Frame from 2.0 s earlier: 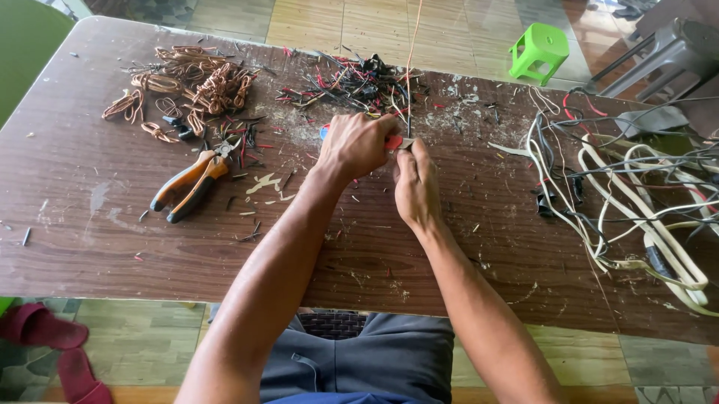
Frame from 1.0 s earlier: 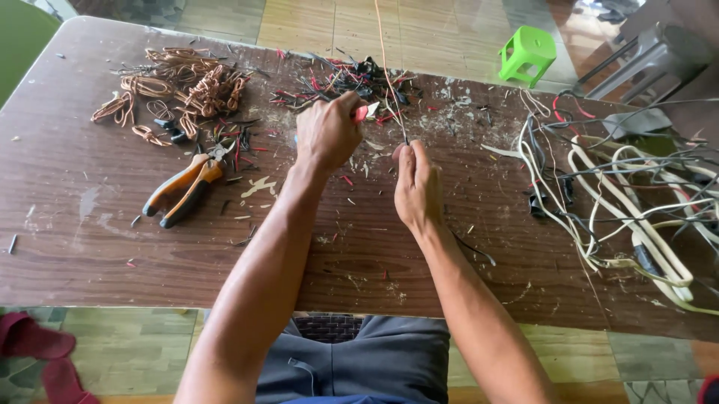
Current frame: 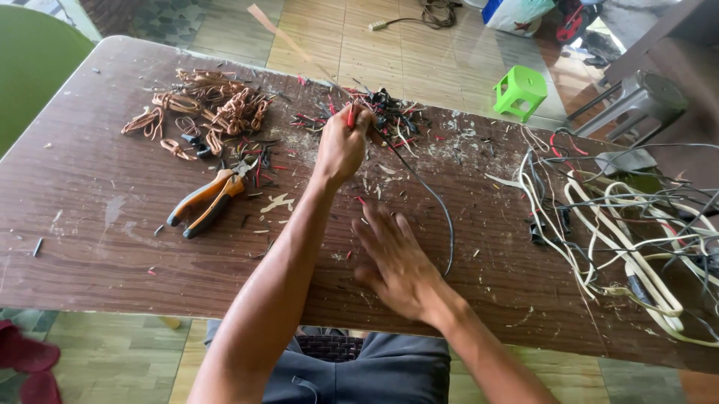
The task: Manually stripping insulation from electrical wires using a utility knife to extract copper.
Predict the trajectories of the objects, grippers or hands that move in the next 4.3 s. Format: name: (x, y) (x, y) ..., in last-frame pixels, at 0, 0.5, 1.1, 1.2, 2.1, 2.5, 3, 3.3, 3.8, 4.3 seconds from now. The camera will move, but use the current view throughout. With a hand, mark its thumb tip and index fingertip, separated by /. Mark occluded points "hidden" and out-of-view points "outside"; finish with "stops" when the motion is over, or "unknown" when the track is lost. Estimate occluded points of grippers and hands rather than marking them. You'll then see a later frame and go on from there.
red and blue utility knife: (352, 118) (349, 111) (381, 135) (385, 144) (392, 157) (395, 157) (355, 131) (379, 146) (380, 135) (362, 119)
partly stripped black copper wire: (393, 151) (391, 148) (402, 154) (411, 150) (407, 147) (407, 150) (407, 153) (411, 152) (393, 158) (391, 151)
left hand: (368, 118)/(379, 126) (366, 104)/(377, 121) (385, 148)/(388, 146) (382, 152)/(383, 150) (379, 160)/(382, 160) (387, 148)/(387, 157) (347, 133)/(345, 137) (376, 147)/(377, 148) (386, 144)/(384, 144) (371, 120)/(379, 138)
right hand: (352, 277)/(353, 222) (495, 335)/(430, 321) (408, 161)/(391, 169) (411, 158)/(400, 167) (408, 164)/(389, 168) (408, 166)/(390, 171) (409, 165)/(392, 183) (413, 163)/(395, 177) (392, 178)/(381, 183) (401, 173)/(383, 179)

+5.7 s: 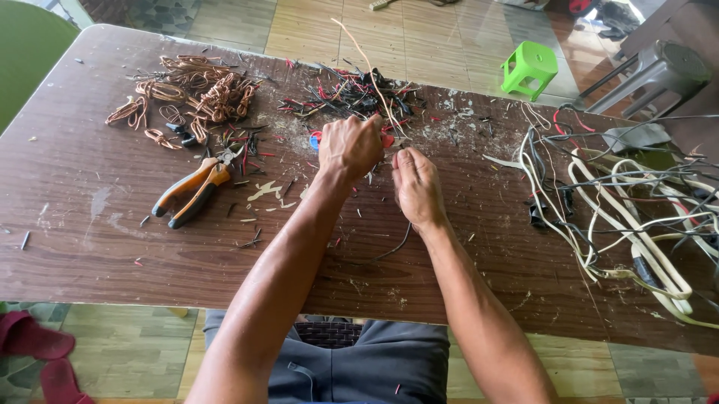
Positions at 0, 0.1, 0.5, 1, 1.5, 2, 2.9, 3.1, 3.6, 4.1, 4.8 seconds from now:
red and blue utility knife: (383, 140) (383, 139) (344, 110) (379, 132) (358, 112) (382, 127) (384, 139) (384, 135) (348, 115) (379, 139) (388, 140)
partly stripped black copper wire: (401, 137) (400, 139) (405, 137) (407, 141) (431, 135) (500, 81) (394, 128) (394, 124) (400, 146) (390, 132) (398, 134)
left hand: (370, 134)/(375, 137) (370, 135)/(372, 135) (332, 114)/(336, 120) (388, 134)/(390, 123) (351, 117)/(359, 116) (385, 127)/(390, 119) (379, 142)/(377, 135) (378, 132)/(376, 130) (342, 118)/(339, 120) (377, 142)/(379, 137) (377, 132)/(383, 128)
right hand: (404, 152)/(391, 167) (404, 153)/(391, 168) (410, 152)/(394, 166) (410, 154)/(398, 165) (438, 143)/(421, 149) (500, 98)/(475, 106) (400, 144)/(385, 162) (408, 141)/(389, 159) (415, 157)/(396, 173) (396, 149)/(394, 158) (411, 153)/(412, 155)

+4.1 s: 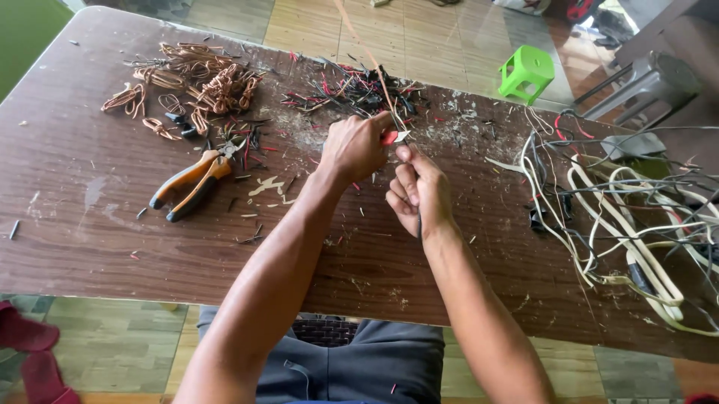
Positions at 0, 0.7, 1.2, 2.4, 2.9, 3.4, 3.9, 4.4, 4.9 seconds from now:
red and blue utility knife: (388, 137) (396, 138) (393, 133) (389, 129) (388, 131) (404, 150) (396, 132) (397, 144) (396, 139)
partly stripped black copper wire: (401, 130) (408, 133) (416, 140) (386, 127) (420, 139) (416, 137) (417, 138) (416, 146) (407, 145)
left hand: (385, 140)/(387, 135) (386, 130)/(392, 126) (398, 134)/(405, 125) (393, 140)/(379, 148) (394, 140)/(382, 147) (399, 157)/(402, 154) (388, 131)/(384, 133) (396, 147)/(408, 136) (396, 148)/(387, 149)
right hand: (406, 147)/(404, 157) (420, 152)/(421, 155) (429, 154)/(420, 164) (392, 160)/(385, 167) (422, 157)/(408, 166) (417, 154)/(400, 159) (425, 154)/(406, 160) (423, 159)/(405, 168) (415, 159)/(398, 170)

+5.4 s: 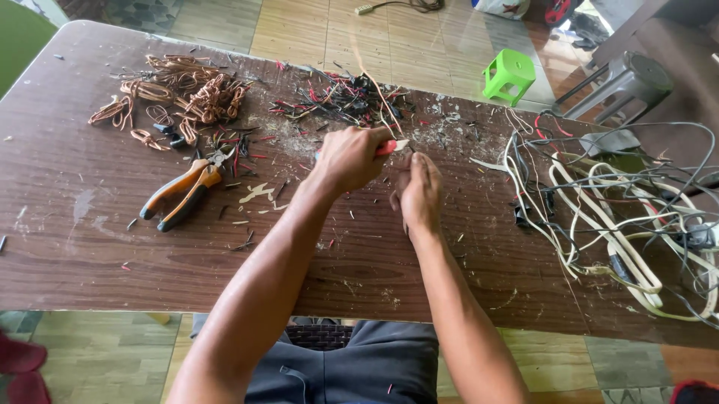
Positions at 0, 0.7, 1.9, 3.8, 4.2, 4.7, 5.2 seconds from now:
red and blue utility knife: (385, 148) (385, 132) (385, 154) (380, 129) (365, 122) (378, 124) (367, 120)
partly stripped black copper wire: (404, 143) (399, 152) (397, 147) (380, 170) (373, 163) (380, 183) (383, 150)
left hand: (383, 155)/(388, 150) (399, 140)/(400, 130) (377, 151)/(371, 156) (384, 138)/(378, 145) (370, 124)/(367, 138) (383, 125)/(379, 139) (383, 117)/(387, 134)
right hand: (420, 157)/(399, 164) (396, 172)/(390, 170) (394, 168)/(381, 179) unknown

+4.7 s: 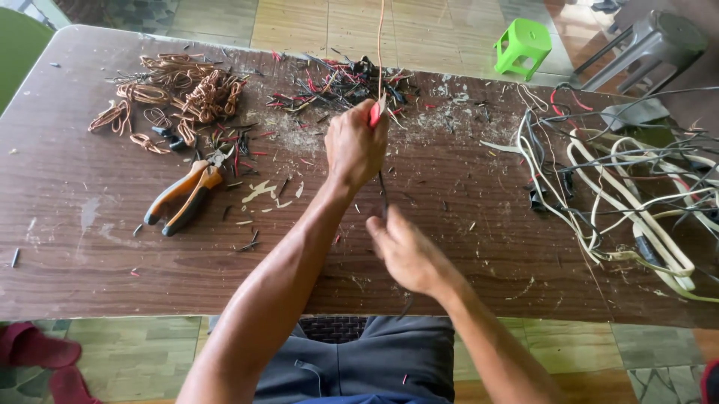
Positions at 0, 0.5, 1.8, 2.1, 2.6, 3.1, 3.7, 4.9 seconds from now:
red and blue utility knife: (375, 113) (364, 110) (377, 141) (378, 140) (331, 108) (376, 138) (378, 136) (378, 144)
partly stripped black copper wire: (381, 174) (382, 140) (387, 127) (390, 127) (380, 144) (388, 124) (389, 125) (388, 133)
left hand: (380, 113)/(377, 128) (380, 105)/(385, 123) (366, 146)/(370, 141) (367, 136)/(369, 135) (330, 117)/(330, 121) (371, 139)/(377, 135) (373, 135)/(379, 132) (371, 151)/(379, 145)
right hand: (375, 215)/(369, 226) (387, 166)/(376, 171) (392, 148)/(376, 157) (393, 149)/(379, 160) (388, 158)/(373, 170) (396, 147)/(381, 157) (396, 144)/(387, 158) (393, 154)/(382, 161)

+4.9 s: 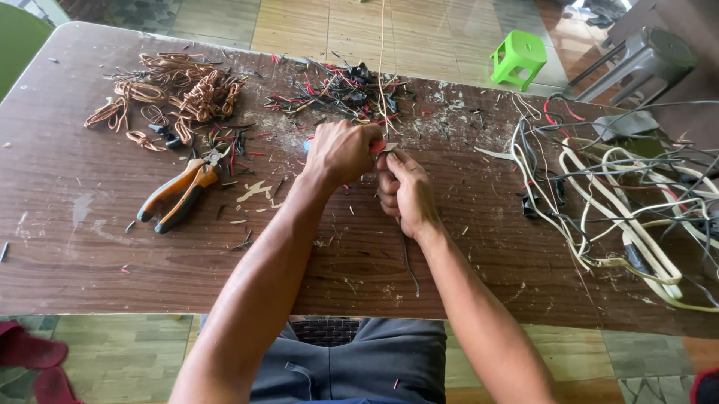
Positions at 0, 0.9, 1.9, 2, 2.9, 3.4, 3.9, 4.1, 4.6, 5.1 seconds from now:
red and blue utility knife: (376, 146) (376, 138) (380, 142) (381, 143) (374, 137) (370, 130) (368, 129) (378, 129) stops
partly stripped black copper wire: (386, 135) (391, 134) (391, 132) (391, 134) (390, 139) (396, 139) (424, 122) (408, 137) (398, 135) (402, 146)
left hand: (369, 153)/(377, 147) (367, 137)/(370, 139) (369, 144)/(378, 141) (370, 144)/(378, 143) (361, 134)/(366, 141) (358, 132)/(367, 135) (359, 129)/(367, 120) (368, 135)/(371, 138) (386, 155)/(367, 156) (380, 142)/(378, 140)
right hand: (390, 156)/(380, 163) (398, 148)/(387, 166) (393, 155)/(378, 167) (393, 156)/(377, 168) (393, 157)/(378, 170) (396, 156)/(380, 169) (431, 142)/(434, 158) (419, 154)/(420, 155) (412, 156)/(398, 160) (412, 159)/(395, 166)

